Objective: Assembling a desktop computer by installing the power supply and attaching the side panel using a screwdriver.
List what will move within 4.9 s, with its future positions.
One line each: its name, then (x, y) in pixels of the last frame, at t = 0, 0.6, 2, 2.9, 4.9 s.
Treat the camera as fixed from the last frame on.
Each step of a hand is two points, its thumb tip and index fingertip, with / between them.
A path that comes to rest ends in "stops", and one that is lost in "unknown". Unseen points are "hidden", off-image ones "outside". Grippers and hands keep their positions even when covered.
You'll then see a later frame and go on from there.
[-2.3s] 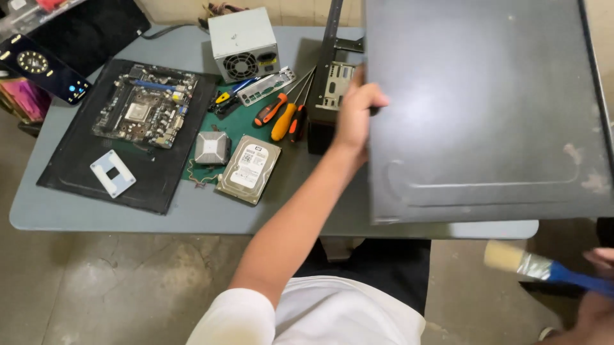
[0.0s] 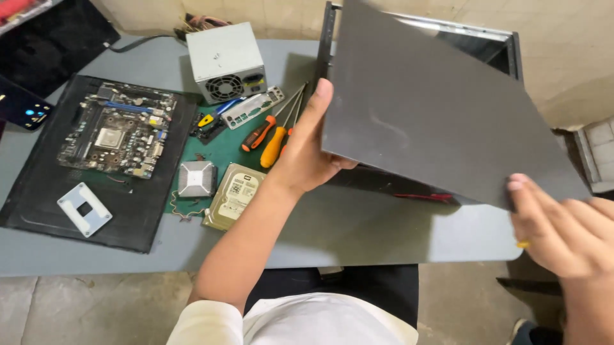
black computer side panel: (441, 113) (433, 130) (389, 199) (379, 212) hidden
black desktop computer case: (460, 48) (460, 48) (460, 48) (460, 48) (438, 113)
blue and yellow paintbrush: (523, 244) (540, 239) (522, 267) outside hidden
left hand: (328, 92)/(370, 114) (347, 157)/(359, 160) (266, 207)/(260, 216) (236, 201)/(226, 206) (556, 195)/(503, 189)
right hand: (519, 221)/(513, 186) (460, 223)/(464, 213) (516, 248)/(501, 256) (588, 263)/(612, 245) unknown

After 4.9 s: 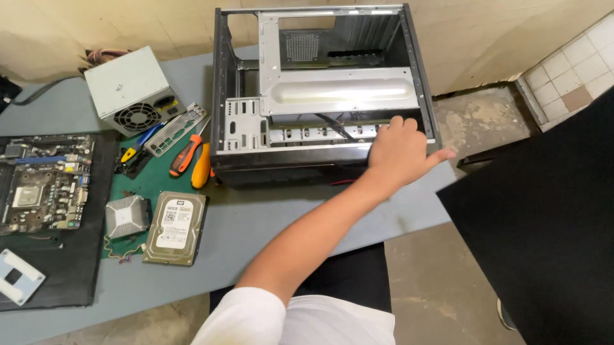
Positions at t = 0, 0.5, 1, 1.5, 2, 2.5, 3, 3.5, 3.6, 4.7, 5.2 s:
black computer side panel: hidden hidden (483, 189) (452, 209) (466, 215) (471, 210) (354, 183) (330, 171) (332, 171) (341, 165) (342, 163)
black desktop computer case: (321, 101) (388, 117) (329, 110) (325, 117) (333, 110) (344, 120) (323, 67) stops
blue and yellow paintbrush: hidden hidden hidden (542, 276) (488, 281) (427, 287) (355, 294) (382, 290) (411, 278) (420, 255) (424, 251)
left hand: (449, 154)/(410, 158) (362, 203)/(337, 191) (266, 138)/(255, 137) (308, 156)/(269, 152) (306, 128)/(270, 144) (290, 108)/(259, 92) (241, 257)/(226, 275) (237, 239)/(219, 260) (237, 235)/(217, 256) (236, 230)/(221, 252) (236, 231)/(225, 254)

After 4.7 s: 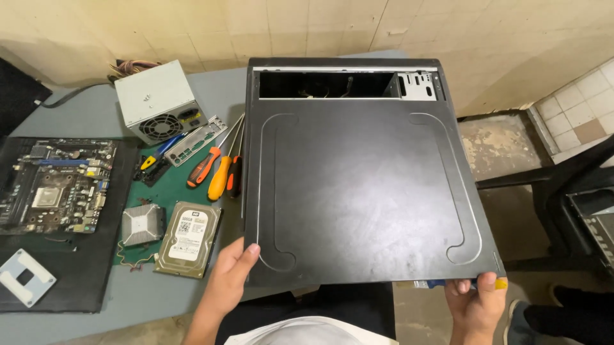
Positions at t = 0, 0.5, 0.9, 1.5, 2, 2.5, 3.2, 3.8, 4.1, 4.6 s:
black computer side panel: (365, 187) (366, 181) (361, 166) (373, 175) (425, 166) (359, 159) (350, 152) (344, 148) (347, 149) (350, 143)
blue and yellow paintbrush: (439, 283) (444, 279) (435, 266) (514, 274) (473, 269) (437, 266) (441, 260) (442, 254) (432, 247) (444, 254)
left hand: (257, 244)/(240, 265) (257, 245)/(244, 268) (260, 233)/(245, 253) (303, 287)/(286, 262) (359, 282)/(337, 266) (287, 253)/(269, 252) (280, 251)/(257, 252) (272, 243)/(240, 251) (272, 247)/(242, 253) (273, 238)/(241, 250)
right hand: (489, 273)/(470, 267) (493, 268)/(473, 264) (485, 256)/(468, 264) (500, 260)/(491, 235) (503, 271)/(493, 258) (476, 250)/(469, 238) (475, 236)/(468, 247) (472, 225)/(469, 249) (469, 228)/(466, 230) (472, 220)/(471, 236)

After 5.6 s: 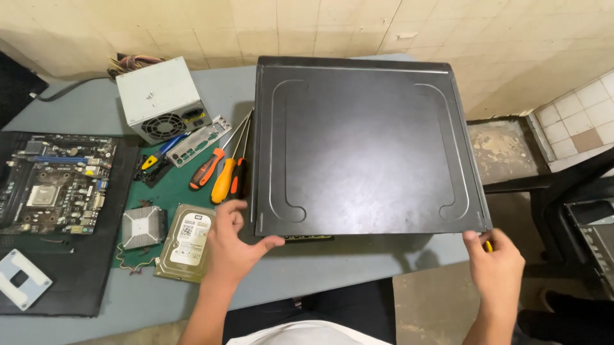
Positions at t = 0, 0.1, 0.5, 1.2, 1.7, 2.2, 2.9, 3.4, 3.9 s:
black computer side panel: (366, 149) (367, 148) (365, 150) (375, 143) (369, 131) (372, 127) stops
blue and yellow paintbrush: (487, 246) (496, 246) (493, 245) (501, 238) (493, 217) (320, 300) (185, 229) (189, 207) (184, 235)
black and orange screwdriver: (240, 163) (240, 163) (240, 163) (240, 163) (240, 163) (240, 163) (240, 163) (247, 208) (301, 261)
left hand: (281, 242)/(242, 207) (282, 247)/(248, 193) (278, 247)/(247, 177) (267, 237)/(250, 183) (275, 228)/(254, 188) (212, 275)/(232, 267) (177, 234)/(178, 238) (201, 222)/(195, 221) (210, 245)/(221, 236)
right hand: (469, 233)/(482, 252) (468, 236)/(499, 222) (465, 231)/(488, 204) (475, 227)/(489, 202) (471, 205)/(485, 185) (315, 304)/(306, 295) (218, 218)/(210, 196) (227, 235)/(236, 219) (309, 283)/(304, 261)

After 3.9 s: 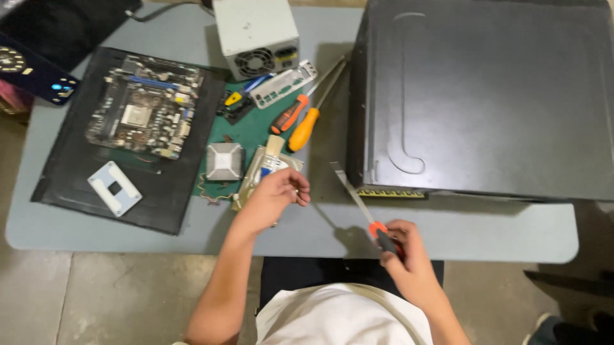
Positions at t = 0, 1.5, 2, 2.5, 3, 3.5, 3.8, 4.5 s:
black and orange screwdriver: (376, 228) (431, 276) (438, 278) (421, 278) (400, 278) (402, 282) (405, 283) (409, 287)
small metal screw: hidden (396, 229) (389, 225) (391, 207) (404, 190) (404, 191) (403, 190) (410, 192)
left hand: (292, 195)/(305, 188) (395, 225)/(390, 222) (384, 221)/(390, 222) (390, 208)/(395, 206) (400, 191)/(409, 193) (400, 193)/(408, 194) (400, 193)/(409, 194) (400, 197)/(416, 197)
right hand: (388, 252)/(386, 229) (450, 298)/(451, 283) (459, 302)/(460, 292) (435, 307)/(437, 283) (407, 303)/(397, 290) (410, 305)/(397, 293) (414, 307)/(400, 295) (429, 313)/(398, 299)

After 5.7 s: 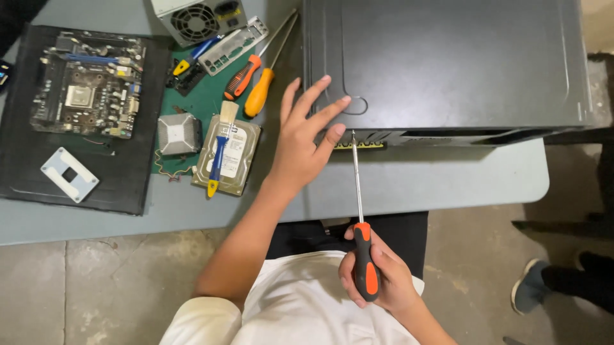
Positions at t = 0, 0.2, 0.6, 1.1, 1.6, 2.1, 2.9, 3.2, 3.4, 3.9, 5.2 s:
left hand: (340, 123)/(347, 101) (342, 118)/(346, 100) (338, 115)/(346, 101) (341, 118)/(347, 101) (341, 120)/(346, 101) (340, 120)/(345, 101) (340, 117)/(345, 101) (340, 117)/(346, 101) (339, 117)/(346, 100) (339, 117)/(345, 100) (369, 254)/(382, 239)
right hand: (373, 248)/(347, 241) (373, 247)/(346, 241) (373, 247)/(347, 243) (368, 242)/(344, 234) (376, 236)/(348, 235) (371, 239)/(358, 242) (366, 248)/(351, 250) (363, 260)/(357, 244) (364, 245)/(343, 250) (360, 247)/(345, 254) (396, 244)/(366, 284)

